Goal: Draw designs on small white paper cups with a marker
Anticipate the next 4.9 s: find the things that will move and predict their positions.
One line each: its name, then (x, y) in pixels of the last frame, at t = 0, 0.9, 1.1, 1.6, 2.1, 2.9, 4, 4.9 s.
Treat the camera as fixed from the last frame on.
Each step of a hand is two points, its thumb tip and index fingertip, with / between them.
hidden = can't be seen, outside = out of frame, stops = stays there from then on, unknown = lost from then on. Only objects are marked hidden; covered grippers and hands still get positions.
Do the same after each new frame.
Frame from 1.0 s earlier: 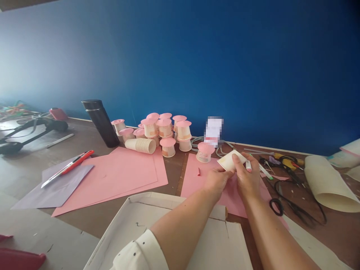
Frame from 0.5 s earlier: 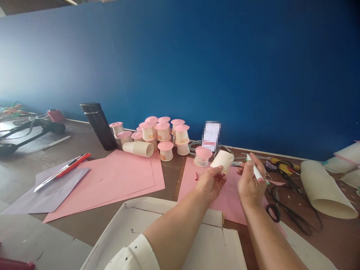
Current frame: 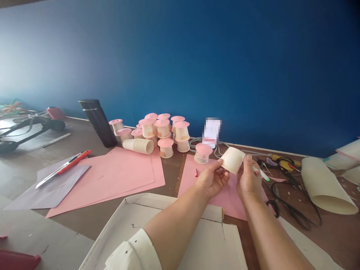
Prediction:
white paper cup: (232, 160) (229, 154) (228, 155) (226, 155) (225, 154) (224, 155) (227, 156) (227, 158)
white marker with pink end: (255, 170) (264, 168) (249, 178) (245, 177) (243, 175) (240, 173) (246, 173) (247, 174)
left hand: (222, 160)/(222, 163) (225, 161)/(227, 160) (226, 162)/(228, 160) (225, 163)/(226, 162) (225, 161)/(226, 162) (226, 163)/(226, 167) (229, 163)/(229, 168) (229, 164)/(229, 166)
right hand: (249, 157)/(242, 158) (254, 161)/(260, 148) (238, 170)/(239, 157) (230, 169)/(232, 167) (231, 169)/(232, 167) (229, 167)/(230, 166) (233, 167)/(235, 166) (233, 168)/(234, 167)

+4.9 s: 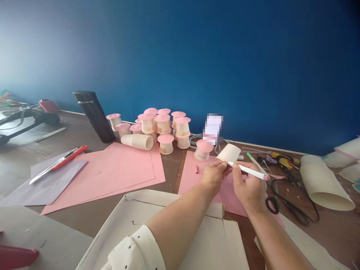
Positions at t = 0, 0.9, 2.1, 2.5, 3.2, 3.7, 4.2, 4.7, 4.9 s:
white paper cup: (229, 154) (230, 154) (230, 154) (231, 155) (229, 156) (231, 160) (227, 162) (219, 144) (198, 134)
white marker with pink end: (249, 171) (254, 172) (250, 171) (250, 171) (248, 171) (257, 171) (256, 172) (266, 174) (240, 169)
left hand: (231, 161)/(231, 163) (230, 160)/(230, 161) (231, 162)/(234, 164) (231, 161)/(232, 164) (228, 161)/(230, 163) (225, 162)/(228, 162) (220, 164)/(222, 163) (212, 151)/(213, 152) (196, 141)/(198, 141)
right hand: (235, 165)/(236, 165) (239, 165)/(240, 164) (237, 166)/(237, 163) (236, 166)/(236, 164) (235, 167)/(236, 165) (242, 166)/(242, 163) (240, 166)/(240, 164) (251, 166)/(252, 158) (235, 165)/(234, 156)

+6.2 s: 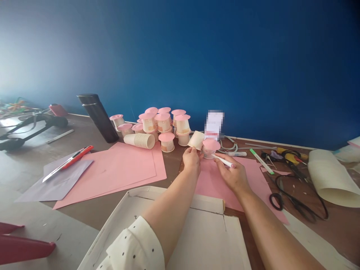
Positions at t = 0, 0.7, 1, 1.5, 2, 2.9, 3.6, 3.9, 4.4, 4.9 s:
white paper cup: (196, 140) (196, 141) (195, 140) (195, 134) (224, 140) (229, 144) stops
white marker with pink end: (223, 161) (223, 162) (223, 162) (232, 160) (238, 161) (252, 164) (258, 166) stops
left hand: (195, 146)/(197, 146) (196, 147)/(197, 147) (196, 146)/(196, 146) (197, 141)/(200, 144) (220, 147)/(222, 148) (225, 151)/(228, 153) stops
right hand: (218, 160)/(215, 154) (217, 160)/(215, 155) (218, 161)/(215, 155) (227, 158)/(226, 153) unknown

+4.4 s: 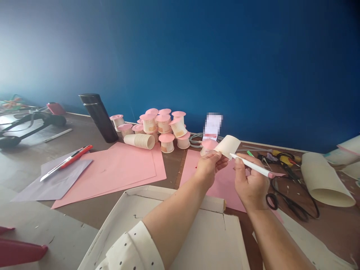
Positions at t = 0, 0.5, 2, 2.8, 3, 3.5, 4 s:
white paper cup: (228, 146) (229, 147) (233, 157) (232, 154) stops
white marker with pink end: (253, 166) (253, 166) (251, 160) (256, 162) (255, 161) (260, 163) (253, 162)
left hand: (222, 151)/(223, 153) (224, 152)/(225, 154) (230, 162)/(231, 165) (225, 158)/(229, 160) stops

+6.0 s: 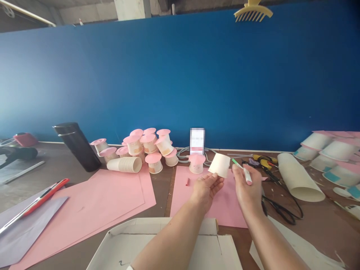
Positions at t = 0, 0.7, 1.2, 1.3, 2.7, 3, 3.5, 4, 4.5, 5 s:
white marker with pink end: (246, 175) (237, 178) (236, 176) (237, 176) (236, 175) (244, 175) (238, 174) (237, 174) (244, 175) (237, 176)
right hand: (235, 168)/(242, 164) (223, 174)/(222, 170) (224, 174)/(223, 170) (225, 174)/(223, 170) (224, 173)/(223, 170) (230, 173)/(228, 169) (225, 173)/(224, 170) (224, 174)/(223, 170) (229, 173)/(227, 169) (224, 174)/(223, 170)

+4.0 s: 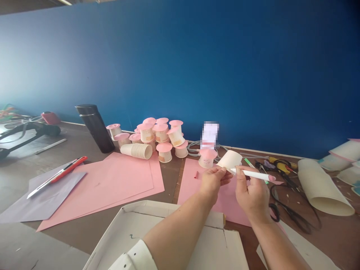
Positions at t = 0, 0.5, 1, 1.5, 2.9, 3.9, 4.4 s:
white paper cup: (229, 160) (231, 161) (231, 160) (230, 160) (236, 166) (236, 167) (243, 165)
white marker with pink end: (253, 174) (262, 176) (254, 175) (248, 176) (254, 173) (256, 172) (260, 177)
right hand: (239, 172)/(237, 168) (245, 172)/(243, 167) (239, 172)/(237, 167) (235, 173)/(235, 169) (239, 172)/(237, 171) (242, 172)/(241, 170) (248, 165)/(247, 162)

